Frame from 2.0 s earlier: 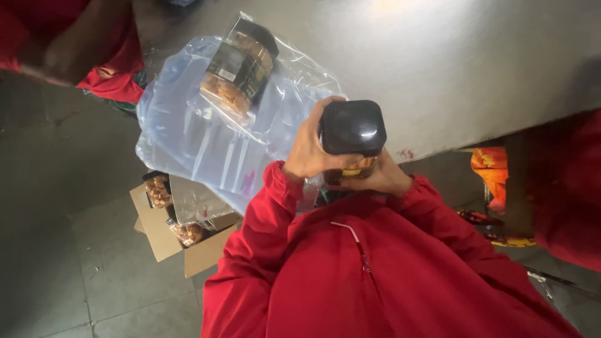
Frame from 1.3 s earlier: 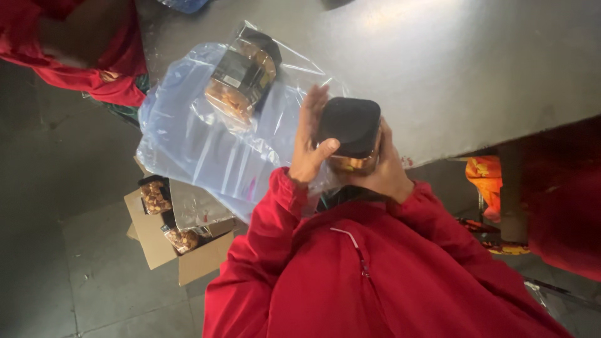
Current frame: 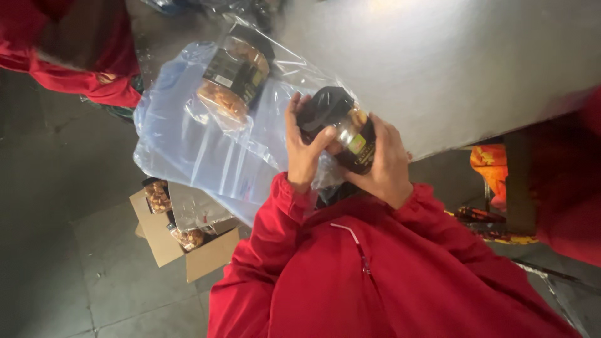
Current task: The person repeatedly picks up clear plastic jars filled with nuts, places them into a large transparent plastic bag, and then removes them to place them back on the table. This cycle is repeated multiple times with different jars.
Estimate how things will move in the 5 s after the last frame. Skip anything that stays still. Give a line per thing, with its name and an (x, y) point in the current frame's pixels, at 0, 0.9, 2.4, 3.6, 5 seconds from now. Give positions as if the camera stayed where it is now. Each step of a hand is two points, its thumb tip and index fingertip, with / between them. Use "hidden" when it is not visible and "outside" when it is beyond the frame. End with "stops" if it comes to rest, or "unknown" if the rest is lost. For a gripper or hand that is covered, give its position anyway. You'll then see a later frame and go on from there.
clear nut jar with black lid: (340, 130) (353, 135) (353, 146) (362, 136) (356, 138)
left hand: (332, 130)/(297, 94) (336, 157)/(337, 93) (347, 179)/(352, 108) (376, 160)/(347, 97) (362, 166)/(347, 104)
right hand: (341, 165)/(373, 114) (355, 175)/(383, 114) (346, 178)/(363, 116) (355, 173)/(352, 118) (352, 157)/(360, 92)

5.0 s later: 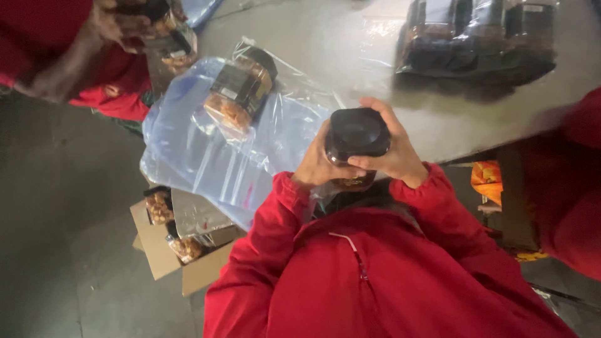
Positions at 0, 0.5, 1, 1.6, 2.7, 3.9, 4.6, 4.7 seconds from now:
clear nut jar with black lid: (357, 146) (367, 135) (374, 138) (362, 147) (367, 131) (368, 139) (368, 131) (369, 136)
left hand: (361, 174)/(348, 113) (377, 168)/(359, 108) (384, 169)/(353, 111) (361, 173)/(362, 114) (374, 155)/(347, 102) (383, 170)/(352, 112) (374, 153)/(355, 101) (373, 161)/(356, 102)
right hand: (352, 164)/(362, 102) (369, 165)/(398, 90) (360, 164)/(379, 113) (382, 164)/(363, 100) (360, 146)/(380, 89) (353, 163)/(372, 114) (390, 132)/(386, 83) (371, 151)/(385, 87)

